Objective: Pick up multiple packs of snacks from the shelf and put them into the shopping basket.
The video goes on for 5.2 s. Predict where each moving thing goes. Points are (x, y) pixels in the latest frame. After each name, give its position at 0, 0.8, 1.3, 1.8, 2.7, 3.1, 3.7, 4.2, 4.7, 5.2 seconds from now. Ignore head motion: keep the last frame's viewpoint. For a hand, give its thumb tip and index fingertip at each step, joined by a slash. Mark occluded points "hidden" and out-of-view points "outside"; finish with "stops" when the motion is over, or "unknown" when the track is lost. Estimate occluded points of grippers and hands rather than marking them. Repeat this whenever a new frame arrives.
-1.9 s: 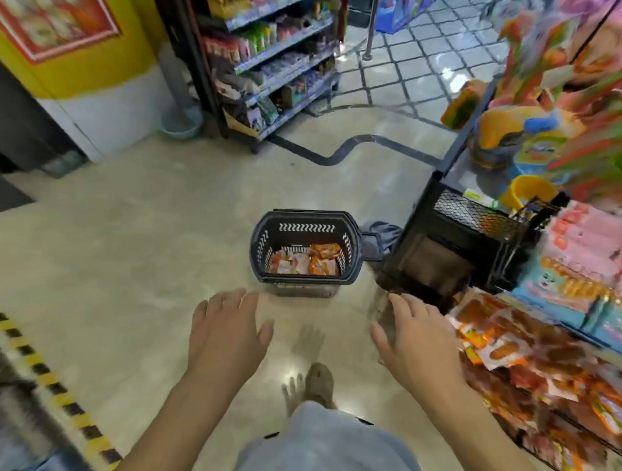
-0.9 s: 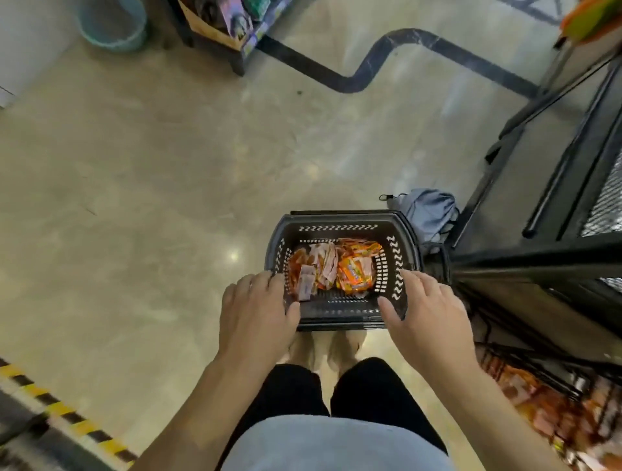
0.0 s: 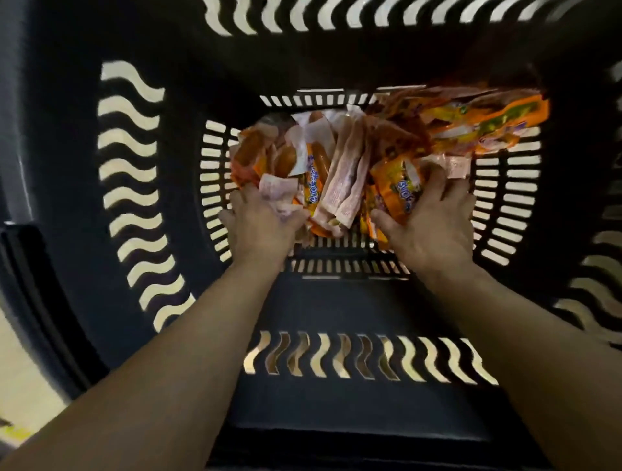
orange and white sausage snack bundle with barcode: (270, 180) (265, 191) (269, 207) (280, 210) (263, 240) hidden hidden hidden hidden hidden
orange sausage snack bundle: (403, 194) (403, 201) (406, 203) (404, 213) (442, 242) hidden hidden hidden hidden hidden
left hand: (304, 209)/(255, 189) (276, 184)/(267, 178) (297, 196)/(261, 183) (292, 167)/(257, 175) (260, 194)/(238, 178) unknown
right hand: (376, 210)/(439, 166) (396, 196)/(424, 174) (400, 196)/(433, 178) (385, 201)/(418, 187) (454, 208)/(476, 184) unknown

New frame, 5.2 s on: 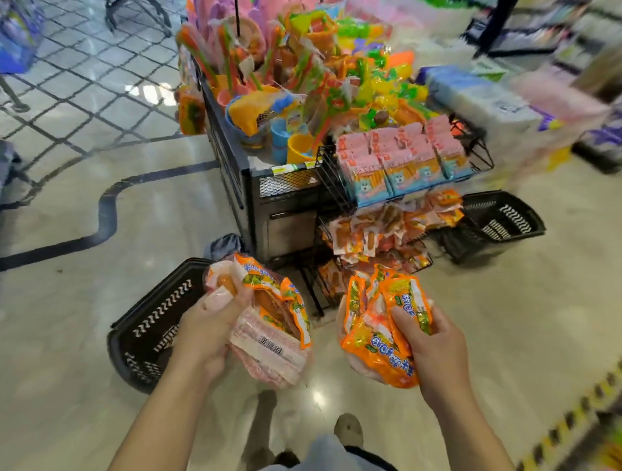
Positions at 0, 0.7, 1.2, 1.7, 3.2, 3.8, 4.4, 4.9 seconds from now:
orange and white sausage snack bundle with barcode: (264, 320) (548, 352) (515, 296) (436, 291) (358, 279) (361, 280) stops
orange sausage snack bundle: (383, 326) outside (575, 308) (465, 287) (369, 270) (367, 270) (376, 270) (376, 270)
left hand: (254, 291)/(248, 287) (492, 318)/(469, 311) (474, 286)/(458, 283) (410, 289)/(404, 289) (342, 267)/(328, 258) (354, 273)/(343, 268) (355, 281)/(346, 279) (401, 344)/(390, 338)
right hand: (395, 308)/(400, 299) (617, 363)/(616, 357) (568, 302)/(565, 299) (461, 285)/(460, 281) (364, 267)/(375, 253) (363, 273)/(363, 260) (375, 281)/(377, 272) (427, 322)/(426, 315)

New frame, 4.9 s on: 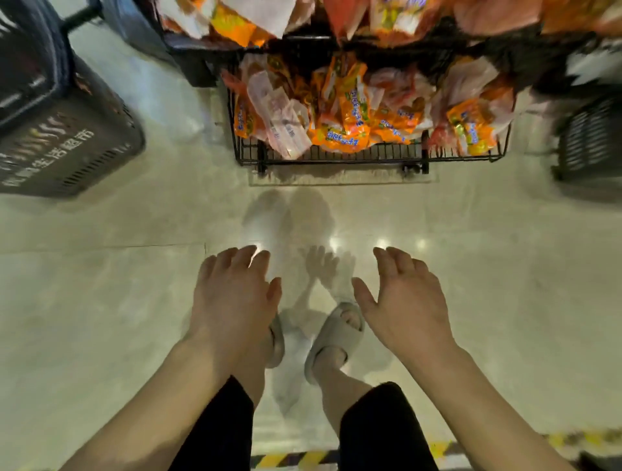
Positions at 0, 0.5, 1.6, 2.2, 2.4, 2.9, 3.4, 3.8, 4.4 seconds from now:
sausage snack bundle with white striped backs: hidden hidden (35, 131) (35, 131) (35, 131) (35, 131) (35, 131) (34, 126) (51, 132)

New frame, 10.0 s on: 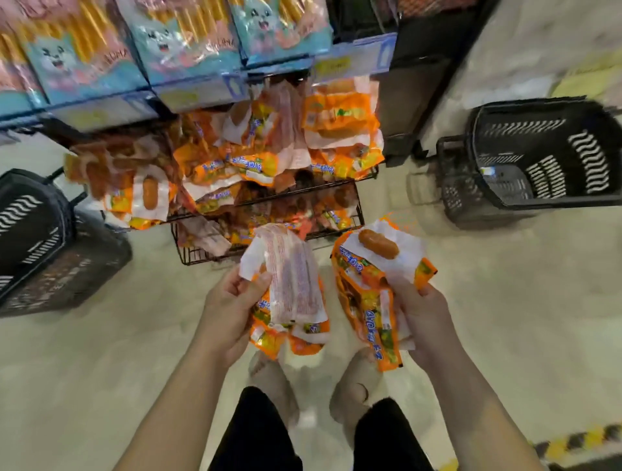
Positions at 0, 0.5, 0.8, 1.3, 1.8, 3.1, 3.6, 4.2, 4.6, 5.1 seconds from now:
sausage snack bundle with white striped backs: (287, 288) (289, 245) (287, 211) (286, 203) (287, 205) (263, 247) (263, 247) hidden hidden hidden
orange snack bundle with sausage on top: (381, 286) (343, 239) (339, 200) (332, 194) (331, 193) (315, 228) hidden hidden hidden hidden
left hand: (269, 277)/(270, 261) (279, 241)/(277, 228) (278, 213)/(276, 205) (281, 202)/(261, 198) (296, 214)/(283, 195) (240, 354)/(225, 327) outside unknown
right hand: (389, 268)/(377, 280) (343, 236)/(340, 232) (334, 204)/(330, 203) (326, 201)/(331, 195) (314, 212)/(331, 187) (342, 381)/(360, 341) (200, 337)/(277, 196) outside outside outside

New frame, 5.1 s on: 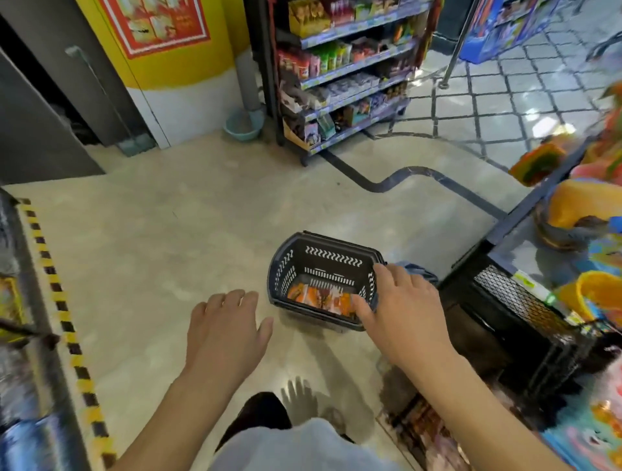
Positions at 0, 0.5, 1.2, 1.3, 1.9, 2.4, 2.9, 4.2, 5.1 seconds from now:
orange snack bundle with red net tie: (304, 295) (304, 295) (304, 295) (304, 295) (308, 299) (304, 305) (302, 308) (310, 181) (296, 124)
orange snack bundle with protruding sausage pack: (339, 303) (339, 303) (339, 303) (339, 303) (334, 304) (335, 311) (334, 314) (361, 203) (378, 194)
left hand: (271, 311)/(255, 289) (282, 202)/(275, 194) (310, 253)/(305, 248) (309, 266)/(304, 260) (310, 299)/(304, 280) (307, 300)/(298, 292) (308, 300)/(300, 297) (306, 173)/(304, 174) (298, 113)/(300, 116)
right hand: (355, 296)/(380, 272) (334, 221)/(355, 212) (328, 257)/(340, 252) (327, 267)/(337, 261) (324, 300)/(337, 284) (328, 304)/(340, 298) (326, 306)/(334, 303) (371, 183)/(375, 195) (398, 162)/(410, 184)

